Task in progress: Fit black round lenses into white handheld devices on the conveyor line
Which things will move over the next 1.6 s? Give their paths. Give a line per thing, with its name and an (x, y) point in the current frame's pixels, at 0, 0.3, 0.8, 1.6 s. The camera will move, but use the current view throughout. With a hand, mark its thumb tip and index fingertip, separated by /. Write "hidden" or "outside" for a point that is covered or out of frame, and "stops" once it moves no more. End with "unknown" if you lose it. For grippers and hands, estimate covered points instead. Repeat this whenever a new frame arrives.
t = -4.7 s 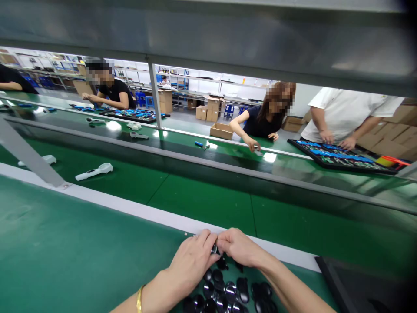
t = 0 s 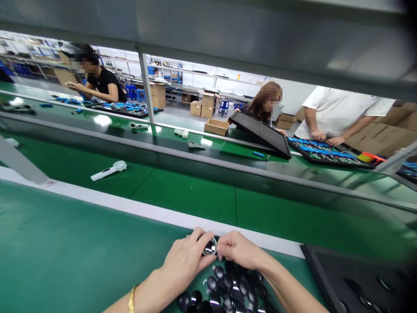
right hand: (222, 249)/(220, 261) (226, 248)/(221, 250) (223, 246)/(223, 256) (222, 248)/(224, 257)

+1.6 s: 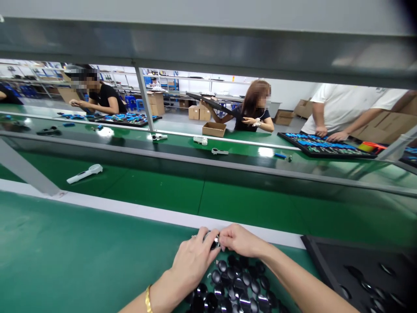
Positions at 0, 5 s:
pile of black round lenses: (235, 285) outside
left hand: (215, 248)/(218, 233) outside

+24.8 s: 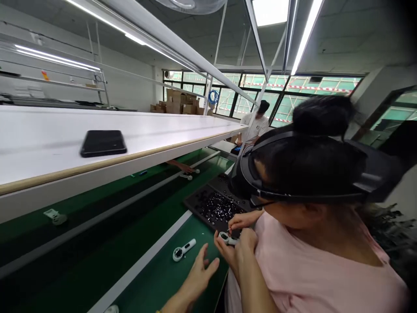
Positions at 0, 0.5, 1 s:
white handheld device with black lens: hidden (220, 252) (183, 287)
left hand: (219, 258)/(207, 244) (218, 262)/(221, 249) (173, 301)/(182, 287)

